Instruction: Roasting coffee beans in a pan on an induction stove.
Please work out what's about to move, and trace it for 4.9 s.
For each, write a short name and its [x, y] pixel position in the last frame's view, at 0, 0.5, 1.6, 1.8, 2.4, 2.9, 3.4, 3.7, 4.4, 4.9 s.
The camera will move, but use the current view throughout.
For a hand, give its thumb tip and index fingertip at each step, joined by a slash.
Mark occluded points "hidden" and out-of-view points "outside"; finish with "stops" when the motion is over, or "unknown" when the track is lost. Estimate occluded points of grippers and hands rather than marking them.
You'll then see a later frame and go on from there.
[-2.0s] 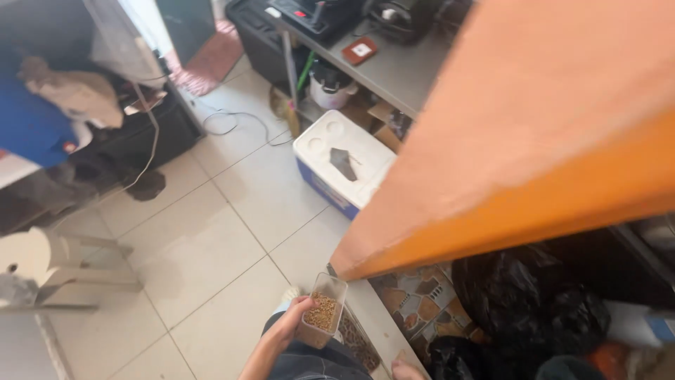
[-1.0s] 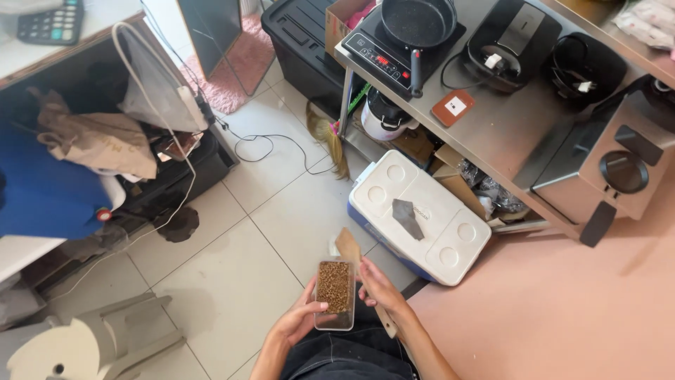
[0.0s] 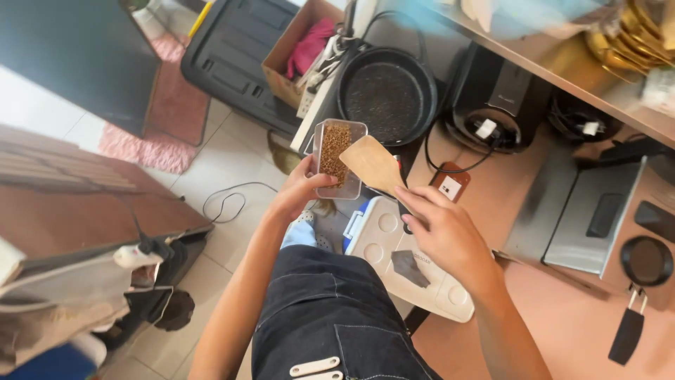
clear plastic container: [339, 158] [366, 147] [377, 151] [368, 152] [353, 115] [361, 120] [369, 113] [364, 118] [362, 113] [357, 128]
wooden spatula: [384, 175] [376, 140] [387, 162] [384, 164] [397, 151] [402, 146] [387, 141] [386, 134] [380, 134] [375, 147]
coffee beans: [334, 152] [352, 122] [376, 125] [370, 129] [372, 96] [386, 104] [397, 125] [400, 125] [407, 130] [407, 130]
left hand: [331, 178]/[328, 156] [350, 179]/[337, 132] [362, 143]/[348, 133] [342, 145]/[348, 141] [360, 123]/[326, 94] [352, 107]/[345, 90] [351, 104]/[354, 89] [350, 107]/[352, 94] [354, 106]/[347, 94] [351, 117]/[329, 111]
right hand: [405, 212]/[398, 180] [401, 180]/[385, 143] [387, 189]/[391, 180] [384, 189]/[382, 181] [404, 179]/[413, 162] [412, 177]/[418, 159] [406, 166]/[406, 148] [400, 158]/[400, 141] [391, 157]/[394, 146] [392, 167]/[396, 158]

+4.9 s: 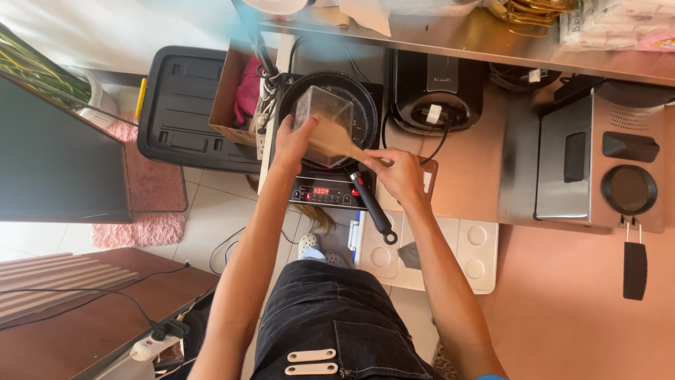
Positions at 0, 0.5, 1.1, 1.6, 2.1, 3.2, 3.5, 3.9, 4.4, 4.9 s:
clear plastic container: [324, 125] [314, 116] [315, 114] [324, 115] [324, 115] [338, 118] [344, 121] [331, 117] [305, 118] [317, 117]
wooden spatula: [344, 145] [359, 135] [330, 122] [338, 116] [342, 128] [348, 141] [353, 140] [346, 142] [355, 144] [378, 140]
left hand: [313, 117]/[291, 114] [302, 112]/[289, 109] [284, 111]/[295, 109] [289, 116]/[307, 111] [288, 107]/[307, 105] [318, 115]/[310, 96] [325, 117]/[315, 101] [308, 116]/[301, 101] [289, 119]/[280, 105] [279, 125]/[293, 118]
right hand: [365, 160]/[368, 150] [374, 151]/[375, 142] [354, 144]/[352, 134] [357, 145]/[353, 148] [376, 156]/[360, 130] [379, 164]/[365, 143] [387, 165]/[375, 142] [387, 169]/[372, 146] [393, 168]/[372, 143] [402, 175]/[398, 153]

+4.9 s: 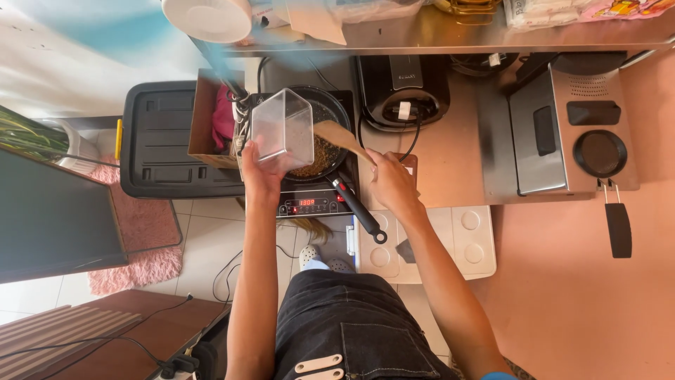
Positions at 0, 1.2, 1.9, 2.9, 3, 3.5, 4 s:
clear plastic container: [283, 131] [465, 182] [459, 171] stops
wooden spatula: [345, 140] [496, 157] [403, 148] [328, 144] [336, 152] [313, 120] [359, 161]
black frying pan: [304, 134] [304, 134] [304, 134] [286, 144] [282, 144] [282, 137] [284, 135]
coffee beans: [313, 158] [313, 158] [313, 158] [281, 142] [275, 142] [288, 144] [276, 141]
left hand: [248, 144]/[262, 137] [398, 304]/[386, 318] [400, 205]/[401, 209] [389, 219]/[389, 215] [386, 219]/[386, 215] [382, 215]/[381, 213] [380, 215]/[380, 212]
right hand: [375, 169]/[367, 149] [478, 185]/[488, 178] [437, 182]/[437, 161] [353, 168]/[352, 158] [364, 172]/[359, 162] [337, 142]/[337, 136] [383, 170]/[380, 160]

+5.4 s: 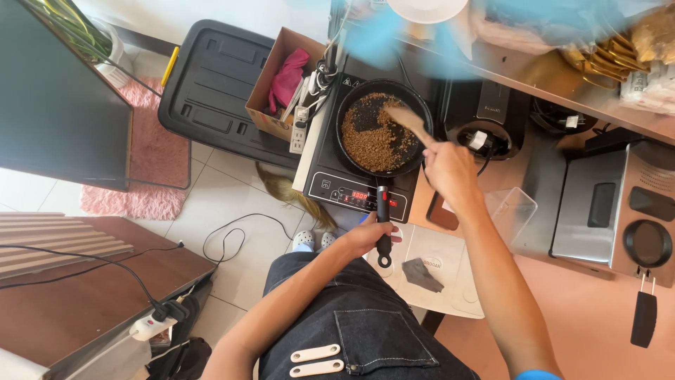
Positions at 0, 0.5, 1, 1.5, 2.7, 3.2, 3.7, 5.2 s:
wooden spatula: [411, 123] [386, 134] [389, 120] [405, 159] [424, 164] [406, 143] [397, 141] [401, 156]
black frying pan: [384, 128] [390, 126] [396, 130] [394, 122] [400, 133] [398, 129] [401, 131] [389, 128]
coffee beans: [376, 140] [381, 139] [379, 139] [392, 128] [395, 132] [390, 125] [392, 125] [384, 127]
left hand: [392, 228]/[390, 218] [350, 203]/[336, 200] [328, 179]/[316, 174] [387, 220]/[372, 202] [360, 219]/[348, 202] stops
right hand: [425, 153]/[422, 148] [409, 162]/[404, 146] [403, 151]/[400, 139] [434, 182]/[431, 168] [444, 184]/[444, 182] [413, 167]/[413, 167] [419, 169]/[415, 159] [421, 183]/[421, 176]

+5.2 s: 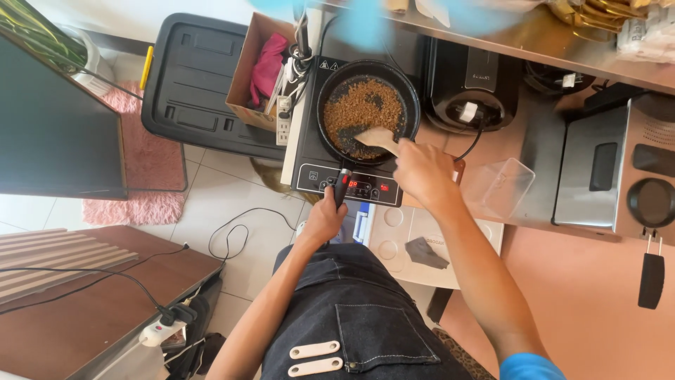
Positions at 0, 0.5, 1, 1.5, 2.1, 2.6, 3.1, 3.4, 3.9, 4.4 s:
wooden spatula: [382, 140] [394, 145] [356, 112] [382, 119] [380, 129] [378, 121] [358, 108] [402, 116] [360, 130] [403, 131]
coffee beans: [362, 111] [363, 109] [370, 104] [361, 121] [363, 112] [357, 115] [360, 129] [364, 126] [370, 121] [368, 122]
right hand: [404, 167]/[404, 160] [427, 157]/[421, 148] [382, 141]/[381, 131] [411, 147]/[406, 133] [408, 157]/[404, 142] [408, 145]/[403, 130] [385, 132]/[378, 117] [425, 137]/[416, 128] [395, 159]/[382, 136] [423, 158]/[418, 146]

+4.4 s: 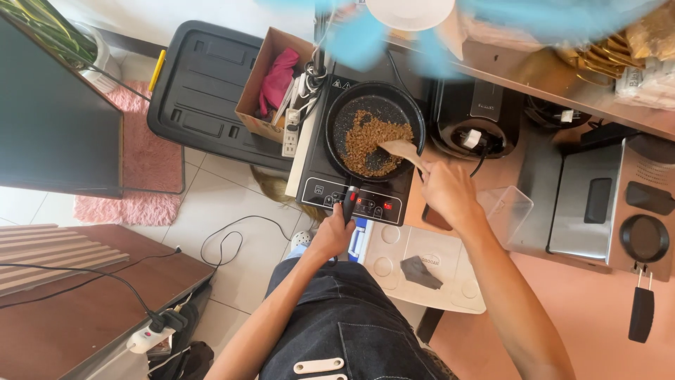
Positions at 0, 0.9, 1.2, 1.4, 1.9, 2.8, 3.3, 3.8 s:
wooden spatula: [406, 152] [389, 157] [394, 166] [408, 159] [397, 163] [406, 165] [404, 127] [383, 150]
coffee beans: [372, 141] [370, 127] [369, 129] [369, 130] [369, 125] [372, 129] [366, 132] [363, 127]
right hand: [425, 179]/[420, 167] [421, 185]/[415, 178] [425, 186]/[415, 178] [426, 178]/[424, 169] [426, 177]/[419, 170] [429, 189]/[427, 184] [422, 161]/[419, 151] [412, 172]/[404, 158]

